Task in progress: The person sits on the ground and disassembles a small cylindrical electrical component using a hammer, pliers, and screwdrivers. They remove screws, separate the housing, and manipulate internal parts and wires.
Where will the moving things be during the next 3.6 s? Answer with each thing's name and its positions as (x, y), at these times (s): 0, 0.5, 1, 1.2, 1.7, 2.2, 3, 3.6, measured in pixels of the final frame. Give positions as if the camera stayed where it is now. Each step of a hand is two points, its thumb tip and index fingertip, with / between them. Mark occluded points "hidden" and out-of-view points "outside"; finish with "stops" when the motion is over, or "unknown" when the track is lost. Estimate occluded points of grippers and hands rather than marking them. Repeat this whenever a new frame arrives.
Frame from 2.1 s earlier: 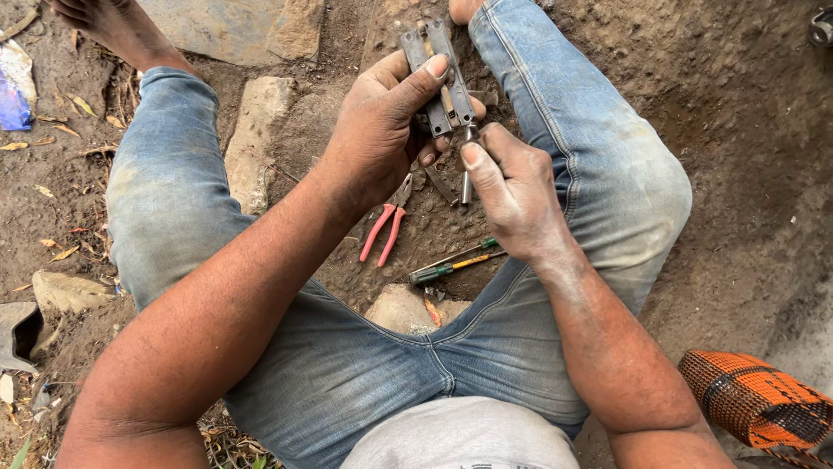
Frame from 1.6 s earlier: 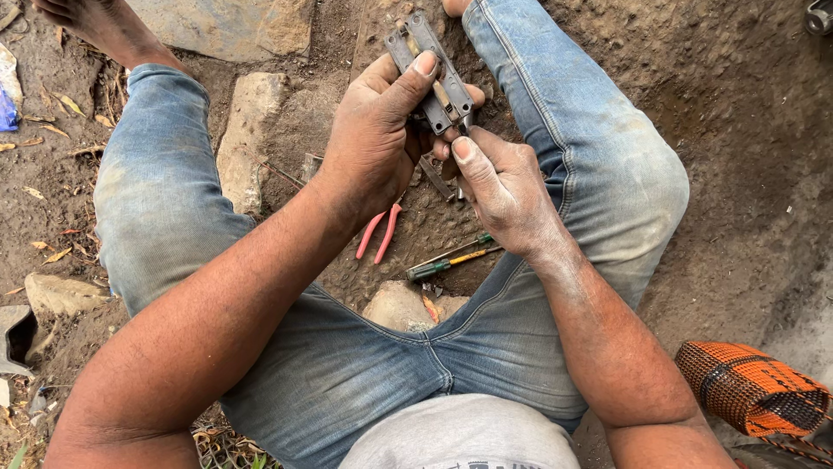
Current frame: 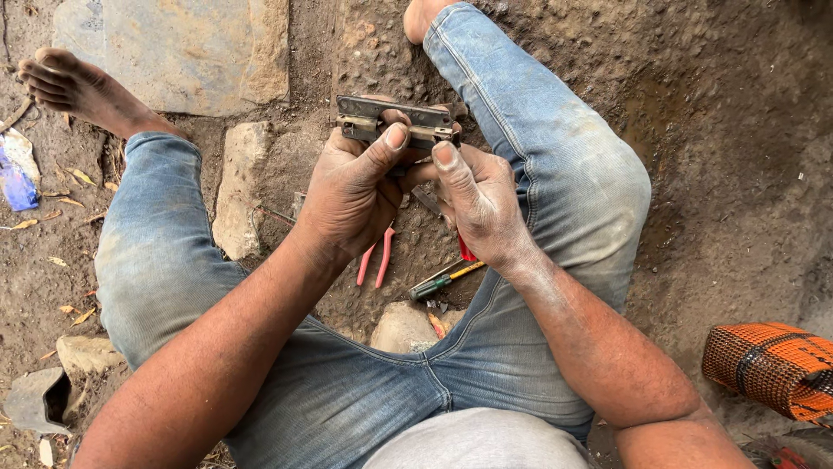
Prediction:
dark rectangular metal plate assembly: (396, 121) (403, 126) (393, 123) (388, 118) (395, 137) (403, 144) (352, 92) (403, 113)
red-handled screwdriver: (463, 237) hidden hidden hidden (494, 186) (486, 188) (510, 181) (498, 183)
left hand: (394, 130)/(395, 114) (404, 134)/(416, 121) (398, 133)/(397, 119) (385, 115)/(392, 112) (397, 124)/(399, 134) (404, 122)/(409, 138) (340, 80)/(359, 88) (374, 98)/(400, 122)
right hand: (448, 151)/(420, 181) (453, 149)/(442, 167) (445, 141)/(467, 168) (439, 160)/(457, 163) (432, 193)/(438, 158) (443, 190)/(457, 160) (482, 157)/(490, 143) (464, 146)/(474, 130)

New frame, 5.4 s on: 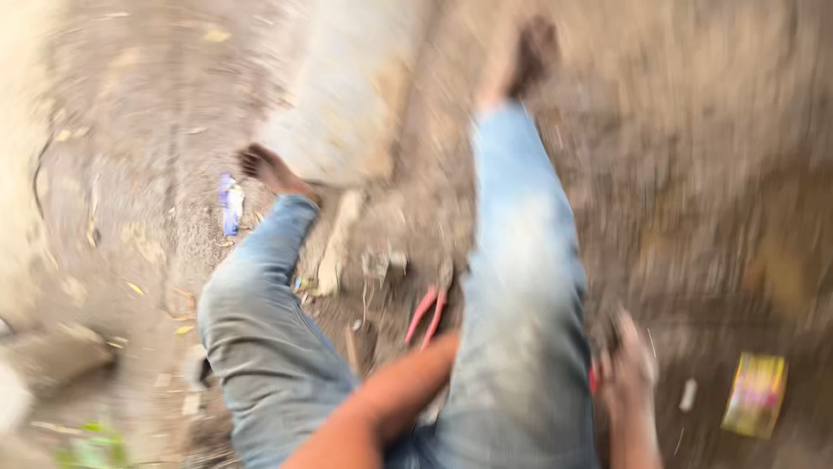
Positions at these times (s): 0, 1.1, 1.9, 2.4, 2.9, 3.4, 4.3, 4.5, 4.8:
dark rectangular metal plate assembly: hidden (451, 218) (454, 225) (445, 220) (441, 221) (442, 222) (427, 212) (420, 208) (409, 205)
red-handled screwdriver: (595, 377) (475, 272) (485, 267) (482, 293) (495, 302) (498, 283) (459, 232) (454, 231) (440, 250)
left hand: (479, 320)/(469, 313) (432, 211)/(442, 213) (439, 238)/(427, 224) (429, 236)/(424, 212) (427, 235)/(424, 203) (450, 238)/(428, 219) (427, 211)/(431, 189) (420, 212)/(430, 178) (422, 210)/(428, 180)
right hand: (625, 321)/(609, 314) (475, 203)/(461, 204) (479, 219)/(470, 220) (465, 258)/(466, 270) (468, 262)/(471, 276) (466, 236)/(478, 243) (448, 233)/(447, 229) (444, 234)/(444, 232) (432, 245)/(432, 257)

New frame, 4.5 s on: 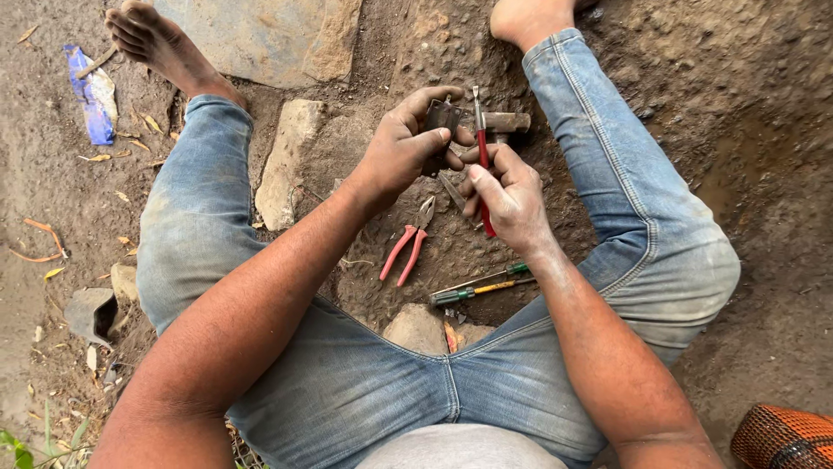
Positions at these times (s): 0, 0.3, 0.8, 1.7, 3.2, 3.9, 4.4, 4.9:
red-handled screwdriver: (483, 164) (466, 186) (464, 192) (460, 199) (467, 164) stops
left hand: (443, 138)/(455, 93) (456, 137)/(457, 97) (472, 136)/(464, 122) (467, 138)/(465, 127) (473, 123)/(475, 110) (467, 123)/(471, 115) (480, 120)/(481, 109) (477, 126)/(474, 116)
right hand: (475, 169)/(466, 164) (462, 181)/(451, 193) (460, 185)/(445, 199) (454, 188)/(441, 208) (465, 175)/(469, 189) (467, 172)/(476, 183) (471, 170)/(462, 179) (466, 171)/(464, 183)

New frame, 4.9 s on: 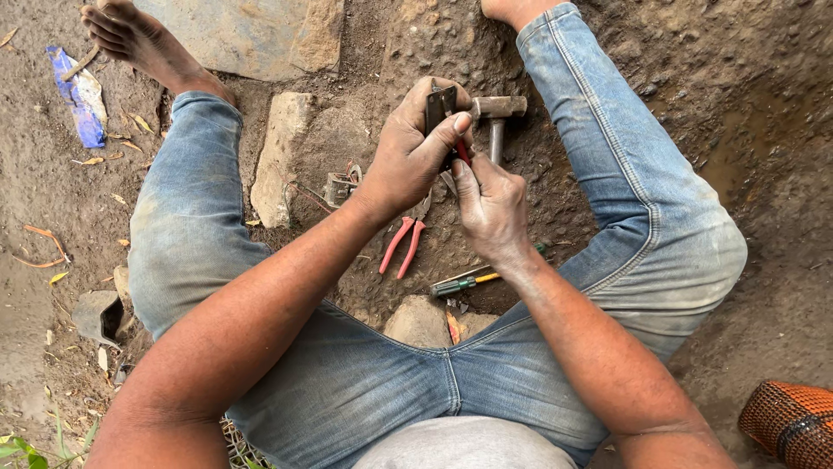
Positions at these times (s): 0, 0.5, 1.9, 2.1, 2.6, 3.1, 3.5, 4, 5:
dark rectangular metal plate assembly: (441, 120) (440, 115) (430, 109) (430, 113) (451, 123) (414, 112) (418, 96) (423, 101) (430, 94)
red-handled screwdriver: (463, 154) (463, 179) (452, 185) (449, 192) (454, 218) (483, 153) (479, 158) (465, 162) (463, 172)
left hand: (466, 117)/(463, 106) (475, 124)/(466, 93) (458, 125)/(452, 87) (453, 128)/(452, 89) (465, 140)/(471, 101) (411, 95)/(427, 71) (425, 116)/(441, 59) (449, 130)/(451, 74) (458, 119)/(451, 61)
right hand: (457, 162)/(457, 175) (465, 161)/(446, 184) (457, 171)/(426, 201) (456, 172)/(429, 211) (456, 175)/(431, 210) (467, 172)/(469, 157) (476, 183)/(476, 152) (467, 188)/(458, 180) (465, 179)/(451, 195)

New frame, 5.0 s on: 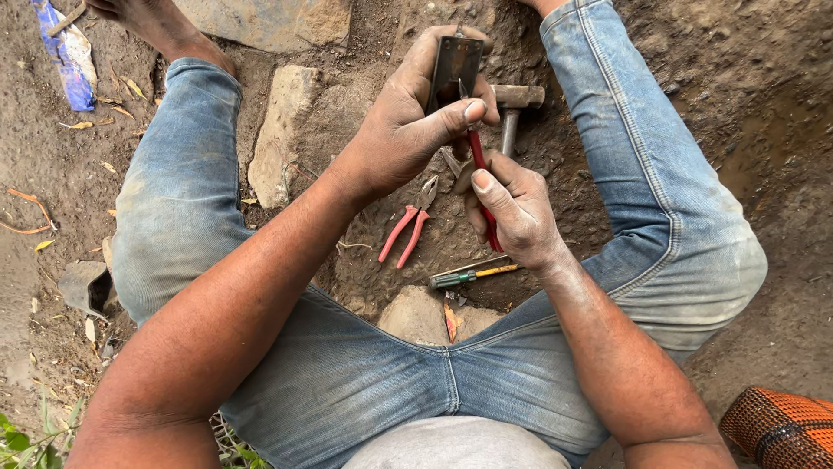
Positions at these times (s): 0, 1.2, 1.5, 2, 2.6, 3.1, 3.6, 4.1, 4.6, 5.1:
dark rectangular metal plate assembly: (453, 78) (456, 82) (449, 88) (462, 83) (456, 84) (457, 100) (459, 103) (457, 90) (454, 90) (446, 87)
red-handled screwdriver: (479, 165) (485, 157) (482, 161) (481, 185) (469, 184) (472, 196) (474, 200) (472, 167) (469, 171) (466, 164)
left hand: (482, 108)/(478, 42) (482, 110)/(491, 58) (476, 112)/(483, 72) (490, 114)/(493, 65) (489, 119)/(483, 65) (488, 130)/(486, 90) (485, 138)/(490, 104) (483, 122)/(488, 66) (482, 122)/(487, 68) (477, 117)/(481, 57)
right hand: (481, 174)/(463, 189) (479, 177)/(474, 181) (477, 179)/(477, 188) (471, 189)/(458, 200) (462, 190)/(444, 202) (472, 199)/(447, 226) (472, 200)/(446, 228) (461, 185)/(453, 191) (463, 188)/(448, 198) (457, 183)/(448, 193)

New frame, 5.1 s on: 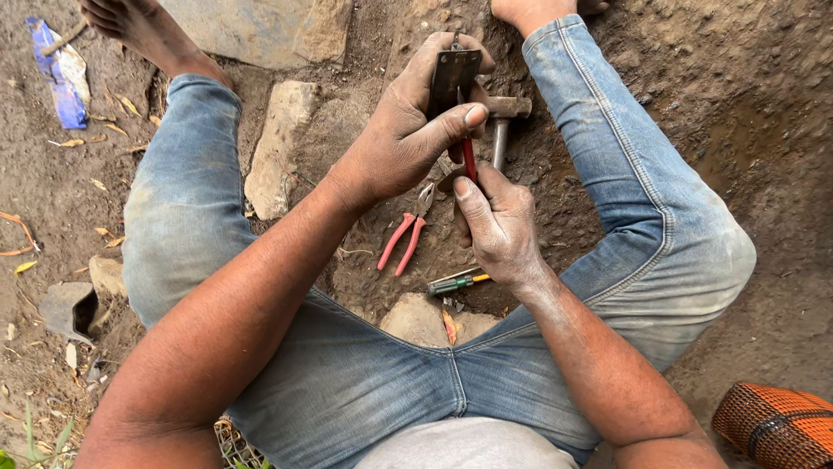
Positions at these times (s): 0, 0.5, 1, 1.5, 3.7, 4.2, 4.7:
dark rectangular metal plate assembly: (453, 87) (463, 89) (457, 86) (458, 86) hidden hidden (388, 66)
red-handled screwdriver: (469, 163) (471, 174) (468, 171) (465, 172) (444, 190) stops
right hand: (460, 181)/(450, 192) (470, 184)/(442, 192) (465, 181)/(443, 194) (465, 184)/(437, 189) (369, 246)/(363, 230) (359, 251)/(355, 245) (480, 204)/(482, 187)

